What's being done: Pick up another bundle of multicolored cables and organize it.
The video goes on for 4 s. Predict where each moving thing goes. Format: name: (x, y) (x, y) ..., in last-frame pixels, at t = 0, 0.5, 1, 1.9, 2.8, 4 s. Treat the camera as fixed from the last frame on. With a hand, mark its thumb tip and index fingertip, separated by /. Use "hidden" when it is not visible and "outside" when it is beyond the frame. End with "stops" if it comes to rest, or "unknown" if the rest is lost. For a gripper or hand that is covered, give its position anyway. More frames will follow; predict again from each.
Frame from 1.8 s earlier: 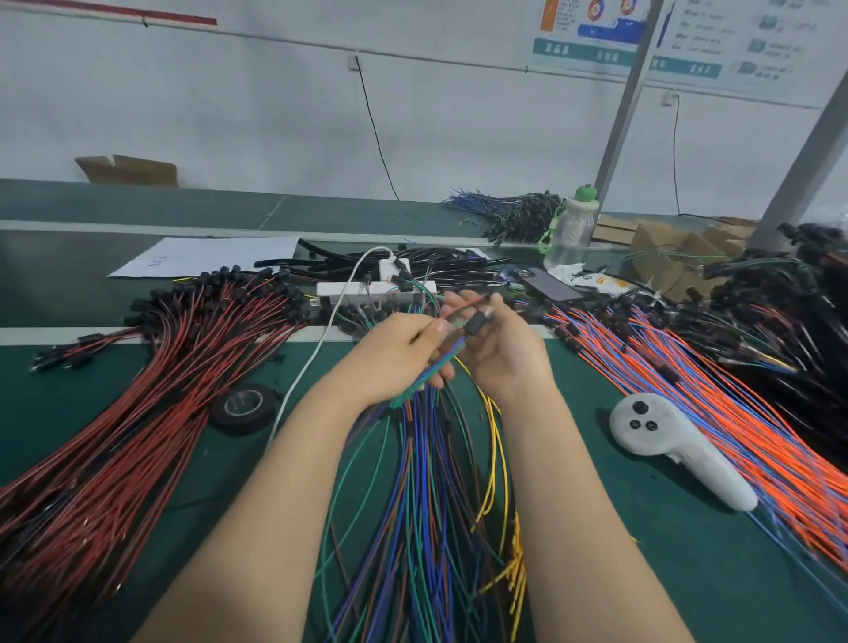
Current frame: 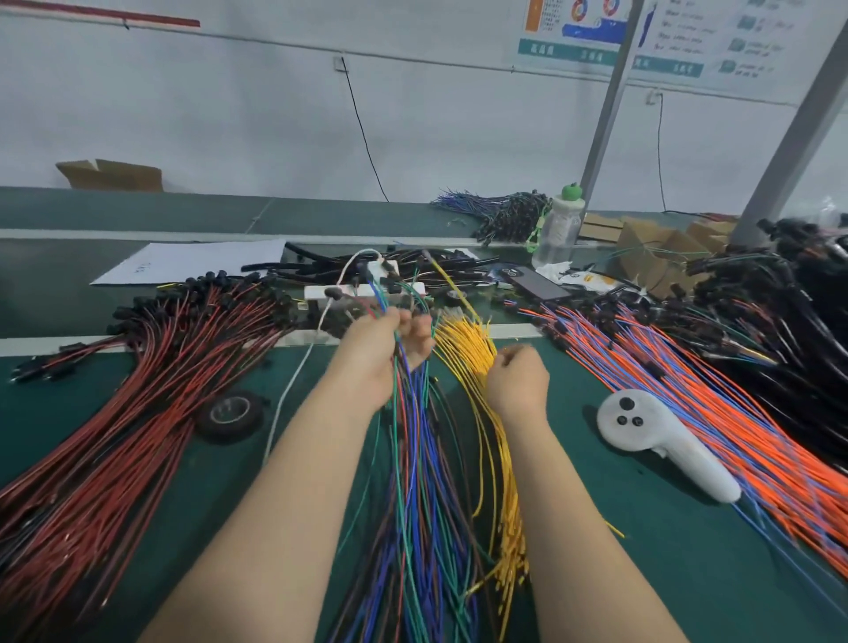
multicolored cable bundle: (403, 378) (487, 367) (568, 356) (569, 393) (527, 327) (438, 276)
right hand: (503, 357)/(499, 355) (541, 312)/(536, 327) (654, 385)/(664, 384) (660, 344)/(662, 348) (576, 272)/(546, 297) (545, 169)/(521, 204)

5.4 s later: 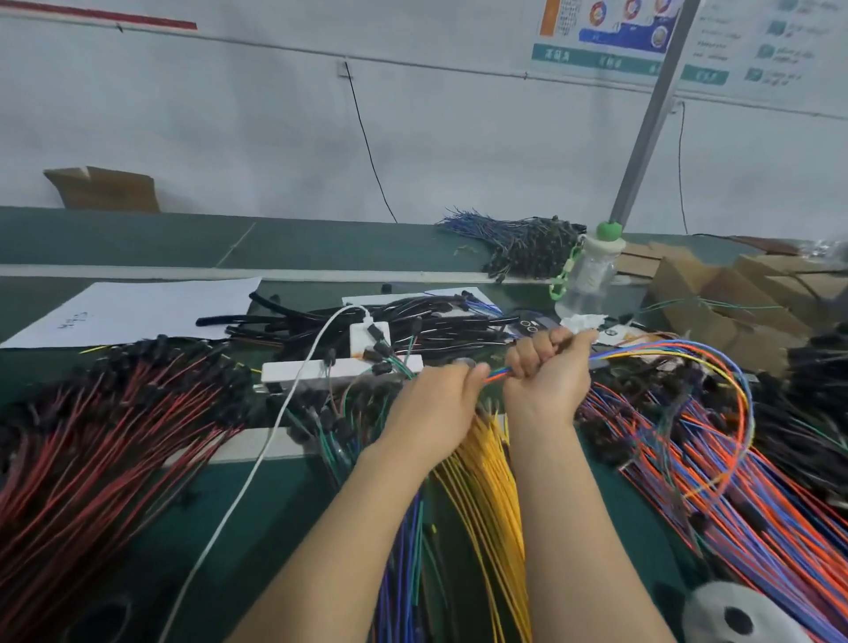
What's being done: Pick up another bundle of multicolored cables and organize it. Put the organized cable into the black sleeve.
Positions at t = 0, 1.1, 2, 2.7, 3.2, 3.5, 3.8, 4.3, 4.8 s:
multicolored cable bundle: (612, 353) (685, 378) (630, 544) outside outside outside outside outside outside
black sleeve tube: hidden (251, 315) (233, 597) (282, 546) (446, 496) (415, 512) (391, 526) (390, 529) (246, 585)
left hand: (487, 361)/(470, 397) (519, 278)/(552, 268) (379, 595)/(402, 562) (385, 584)/(391, 602) outside/(477, 640) outside outside outside (383, 581)/(407, 593)
right hand: (591, 326)/(558, 341) (637, 324)/(562, 326) (518, 508)/(532, 577) (653, 562)/(621, 606) (618, 551)/(599, 598) (593, 546)/(577, 594) (555, 538)/(545, 588) (553, 531)/(536, 604) (598, 546)/(593, 631)

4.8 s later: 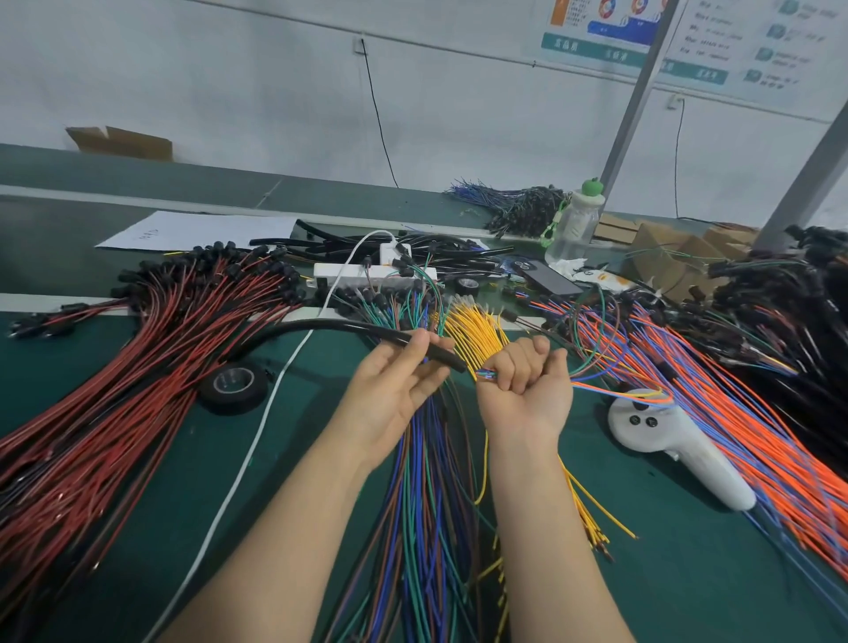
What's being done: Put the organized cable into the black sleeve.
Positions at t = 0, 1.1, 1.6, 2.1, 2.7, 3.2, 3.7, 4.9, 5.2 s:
multicolored cable bundle: (587, 387) (601, 398) (600, 399) (599, 401) (594, 402) (576, 383) (488, 341) (473, 337) (471, 343)
black sleeve tube: (347, 326) (374, 346) (378, 344) (382, 343) (375, 348) (364, 347) (306, 306) (291, 319) (290, 324)
left hand: (425, 333)/(439, 340) (461, 352)/(473, 348) (460, 354)/(474, 344) (470, 357)/(482, 349) (471, 362)/(479, 357) (464, 353)/(473, 349) (411, 319)/(416, 320) (427, 320)/(438, 314) (437, 331)/(447, 330)
right hand: (554, 339)/(544, 355) (577, 352)/(555, 357) (569, 353)/(549, 354) (564, 357)/(541, 353) (570, 354)/(551, 356) (566, 345)/(526, 349) (550, 310)/(533, 318) (536, 319)/(518, 322) (502, 320)/(484, 330)

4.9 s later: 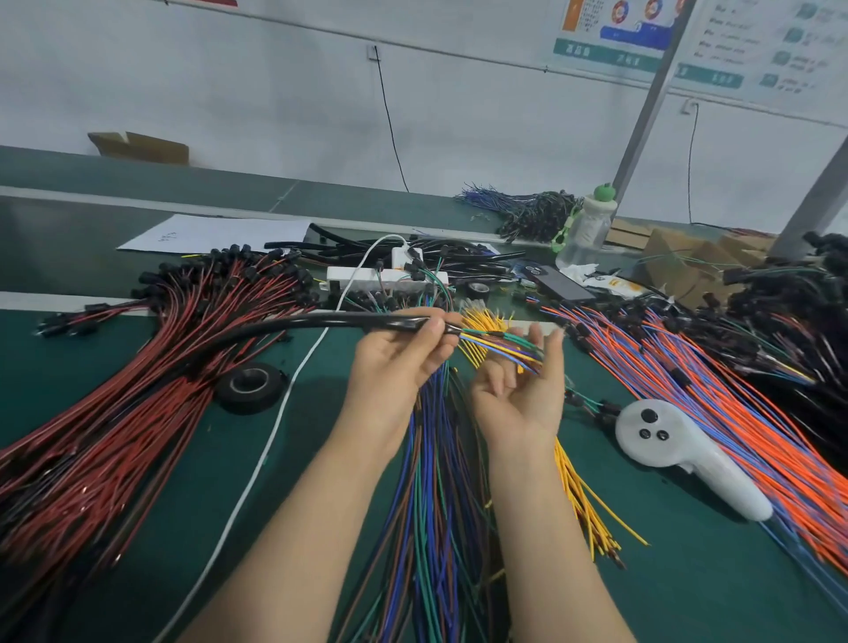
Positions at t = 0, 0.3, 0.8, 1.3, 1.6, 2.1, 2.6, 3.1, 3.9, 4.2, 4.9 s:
multicolored cable bundle: (485, 341) (483, 347) (489, 345) (501, 351) (498, 358) (506, 362) (511, 367) (593, 267) outside outside hidden
black sleeve tube: (307, 321) (306, 326) (323, 332) (329, 332) (332, 336) (343, 356) (356, 324) (493, 270) outside outside hidden
left hand: (440, 324)/(450, 318) (449, 335)/(460, 334) (405, 301)/(431, 314) (427, 309)/(449, 325) (445, 318)/(470, 338) (475, 338)/(494, 340) (442, 313)/(473, 337) (481, 239)/(466, 252) outside outside (380, 259)/(385, 254)
right hand: (548, 325)/(530, 327) (514, 325)/(496, 334) (526, 326)/(509, 338) (547, 322)/(529, 325) (525, 327)/(490, 325) (523, 335)/(474, 320) (531, 346)/(501, 322) (627, 240)/(604, 233) outside outside (411, 258)/(402, 256)

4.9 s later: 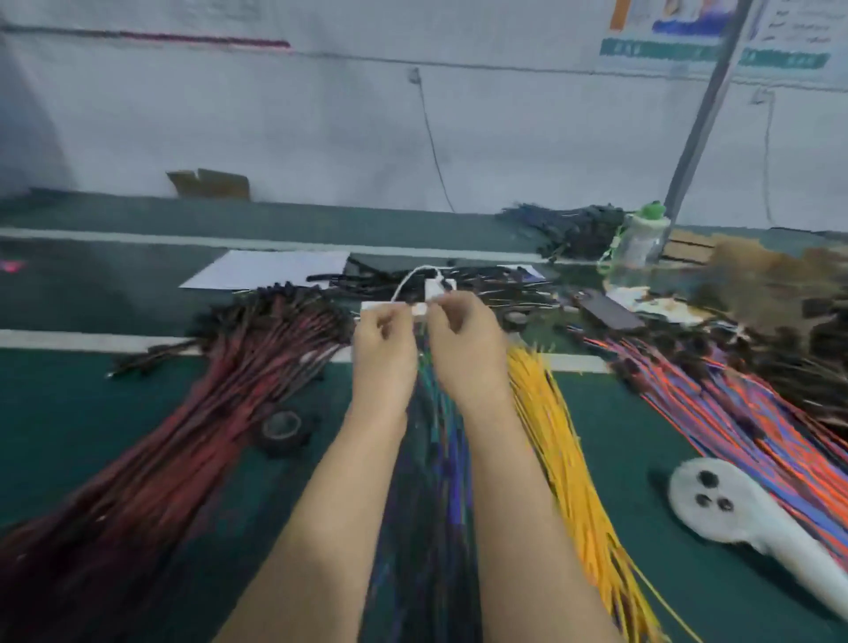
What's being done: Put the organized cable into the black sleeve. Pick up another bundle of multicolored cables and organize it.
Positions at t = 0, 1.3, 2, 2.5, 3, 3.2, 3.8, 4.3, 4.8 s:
multicolored cable bundle with red lead: hidden (312, 317) (420, 258) (385, 476) (408, 457) (410, 460) (337, 423) (386, 408) (443, 449)
left hand: (403, 308)/(408, 303) (299, 302)/(313, 329) (392, 75)/(364, 25) (400, 387)/(413, 386) (418, 390)/(432, 387) (421, 385)/(434, 381) (355, 244)/(349, 273) (395, 323)/(430, 337) (483, 342)/(494, 362)
right hand: (434, 308)/(426, 304) (313, 300)/(311, 287) (513, 296)/(508, 298) (502, 382)/(494, 386) (418, 429)/(417, 441) (460, 375)/(455, 404) (438, 398)/(441, 395) (410, 345)/(404, 357) (507, 321)/(473, 335)

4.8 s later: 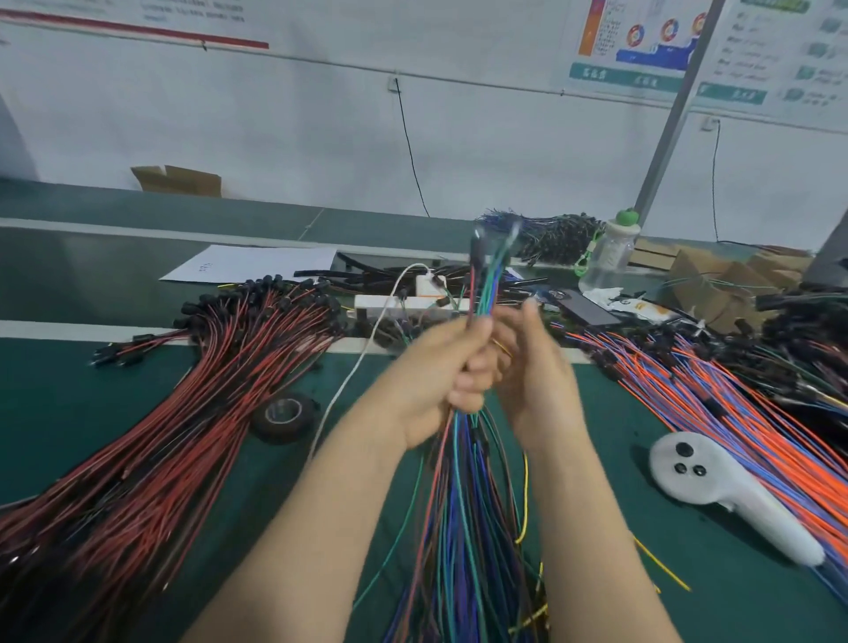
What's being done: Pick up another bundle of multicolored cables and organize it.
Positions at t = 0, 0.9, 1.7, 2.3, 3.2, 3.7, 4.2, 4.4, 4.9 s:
multicolored cable bundle with red lead: (454, 422) (432, 466) (425, 464) (428, 467) (427, 463) (424, 462) (429, 459) (431, 453) (426, 425)
left hand: (492, 320)/(505, 337) (461, 397)/(477, 411) (453, 393)/(459, 402) (462, 401)/(465, 409) (458, 400)/(460, 402) (454, 398)/(454, 399) (431, 373)/(455, 389) (427, 362)/(448, 367) (388, 301)/(422, 316)
right hand: (513, 301)/(481, 316) (470, 372)/(468, 386) (474, 371)/(487, 375) (458, 380)/(462, 403) (467, 372)/(481, 368) (467, 375)/(475, 385) (454, 378)/(466, 346) (433, 390)/(447, 340) (411, 375)/(407, 405)

